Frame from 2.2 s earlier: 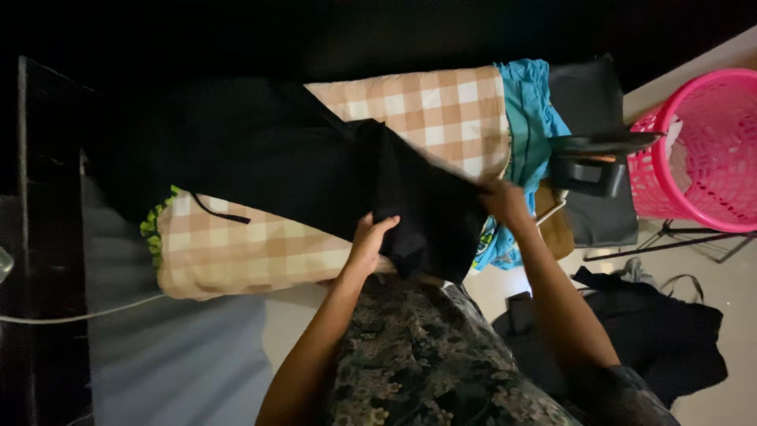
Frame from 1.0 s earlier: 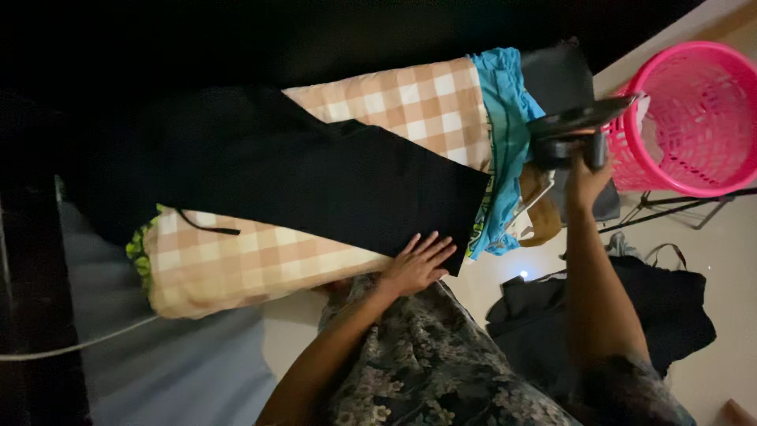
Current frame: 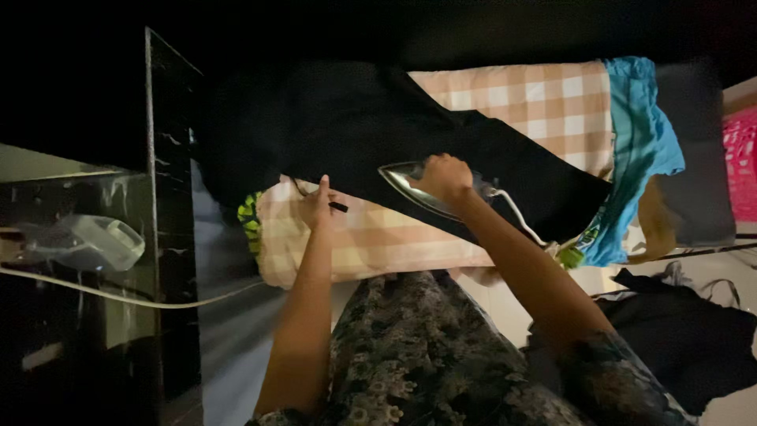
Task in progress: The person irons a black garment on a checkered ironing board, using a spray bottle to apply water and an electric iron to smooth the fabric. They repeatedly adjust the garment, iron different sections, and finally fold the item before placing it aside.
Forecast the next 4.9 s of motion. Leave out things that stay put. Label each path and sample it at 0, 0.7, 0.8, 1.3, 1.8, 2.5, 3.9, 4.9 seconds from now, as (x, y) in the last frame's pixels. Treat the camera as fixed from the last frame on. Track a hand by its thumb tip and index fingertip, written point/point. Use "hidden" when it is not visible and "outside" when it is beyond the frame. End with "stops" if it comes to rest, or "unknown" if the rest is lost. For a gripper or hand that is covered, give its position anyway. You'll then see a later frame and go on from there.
black trousers: (390, 140) (390, 140) (390, 140) (390, 140) (390, 140) (390, 140) (390, 140) (392, 161)
electric iron: (435, 189) (503, 221) (503, 217) (502, 193) (530, 175) (573, 194) (736, 176) (664, 166)
left hand: (324, 177)/(330, 197) (317, 181)/(315, 191) (320, 182)/(312, 190) (441, 198)/(436, 172) (437, 199)/(432, 172) (437, 197)/(432, 169) (437, 219)/(433, 195) (408, 218)/(380, 216)
right hand: (406, 181)/(435, 167) (490, 205)/(515, 209) (488, 198)/(513, 204) (502, 175)/(518, 181) (532, 147)/(552, 161) (588, 170)/(594, 182) outside/(755, 179) (511, 203)/(538, 178)

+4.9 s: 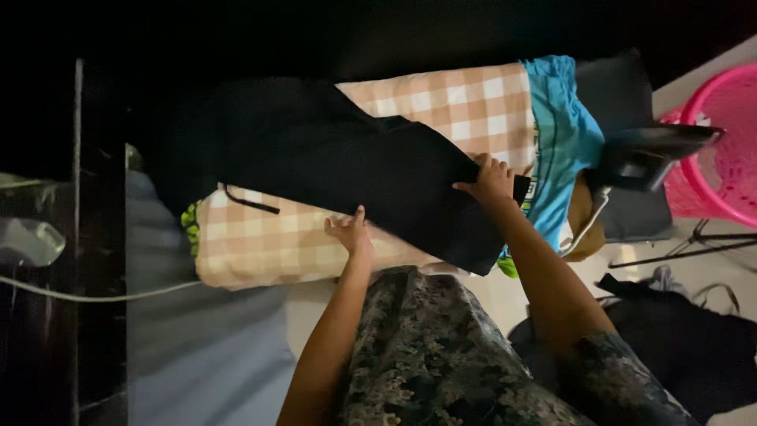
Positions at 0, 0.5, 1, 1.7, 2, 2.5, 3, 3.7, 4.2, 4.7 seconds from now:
black trousers: (325, 151) (343, 182) (470, 286) (546, 334) (630, 415) outside outside outside outside (717, 375)
left hand: (363, 211)/(336, 211) (297, 230)/(335, 217) (298, 214)/(310, 209) (542, 316)/(546, 322) outside outside outside outside (742, 352)/(704, 321) (647, 322)/(649, 306)
right hand: (457, 188)/(482, 161) (541, 199)/(528, 179) outside/(740, 425) (562, 418)/(561, 422) (625, 411)/(587, 397) outside outside outside outside (685, 406)/(679, 402)

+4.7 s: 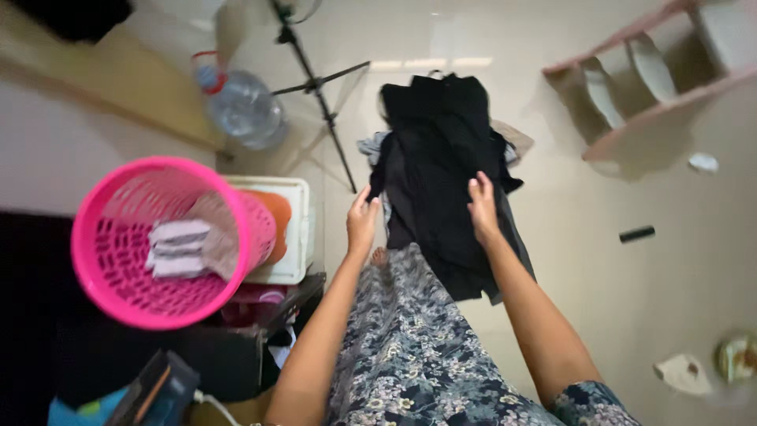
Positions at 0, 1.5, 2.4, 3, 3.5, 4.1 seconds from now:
white top with black stripes: (177, 248) (212, 150) (151, 177) (311, 416) outside outside
left hand: (376, 199)/(369, 185) (243, 164)/(230, 163) (185, 184)/(160, 179) (325, 281)/(308, 265) outside outside
right hand: (473, 182)/(479, 174) (288, 151)/(284, 142) (306, 107)/(273, 84) (344, 277)/(309, 246) (288, 386)/(271, 375) outside

